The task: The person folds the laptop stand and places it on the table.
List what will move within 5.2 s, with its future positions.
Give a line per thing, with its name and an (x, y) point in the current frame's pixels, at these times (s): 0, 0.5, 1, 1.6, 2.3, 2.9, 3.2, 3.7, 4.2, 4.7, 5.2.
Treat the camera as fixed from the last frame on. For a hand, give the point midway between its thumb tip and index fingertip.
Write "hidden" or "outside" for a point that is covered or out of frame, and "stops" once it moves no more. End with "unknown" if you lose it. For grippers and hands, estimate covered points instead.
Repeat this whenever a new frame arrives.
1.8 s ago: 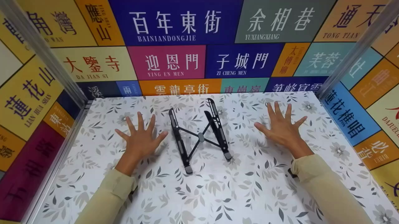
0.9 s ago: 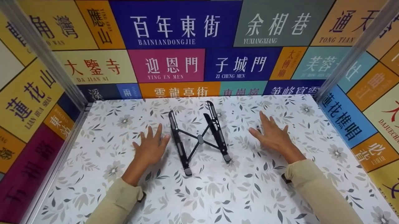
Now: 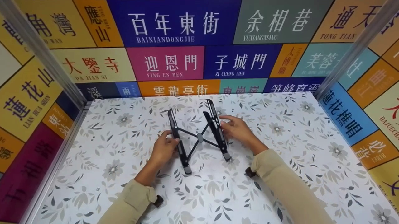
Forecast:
black folding laptop stand: (199, 137) (201, 137) (206, 138) (214, 139) (215, 140) (214, 139) (215, 139) (215, 137) (215, 135) stops
left hand: (181, 132) (184, 133) (189, 130) (198, 129) (197, 136) (197, 137) (198, 137) (202, 137) (206, 137) (208, 137) (213, 137)
right hand: (224, 117) (221, 119) (229, 122) (238, 126) (241, 128) (239, 132) (239, 132) (236, 133) (231, 134) (227, 135) (222, 135)

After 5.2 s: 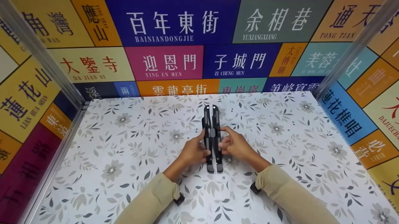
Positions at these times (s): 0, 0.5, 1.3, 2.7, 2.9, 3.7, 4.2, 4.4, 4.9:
left hand: (212, 137) (215, 137) (218, 144) (218, 147) (215, 148) (209, 148) (204, 146) (200, 154) (196, 165)
right hand: (222, 135) (221, 135) (220, 115) (214, 105) (217, 106) (226, 109) (227, 109) (234, 107) (227, 129)

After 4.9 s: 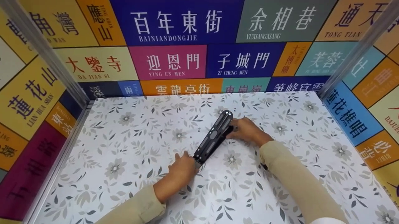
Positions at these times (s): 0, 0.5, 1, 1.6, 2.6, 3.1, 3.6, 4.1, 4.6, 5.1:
left hand: (198, 164) (199, 162) (196, 161) (192, 142) (197, 134) (208, 135) (209, 135) (209, 132) (211, 129) (212, 130)
right hand: (230, 128) (234, 131) (234, 131) (239, 138) (240, 140) (238, 139) (239, 140) (236, 150) (232, 154) (222, 160)

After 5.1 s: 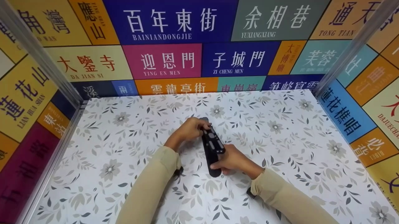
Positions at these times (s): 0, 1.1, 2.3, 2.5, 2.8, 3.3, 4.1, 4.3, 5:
left hand: (208, 130) (204, 123) (200, 138) (200, 139) (201, 135) (207, 126) (209, 142) (211, 144) (212, 153)
right hand: (218, 159) (223, 152) (224, 135) (224, 135) (223, 131) (216, 126) (213, 140) (213, 142) (217, 151)

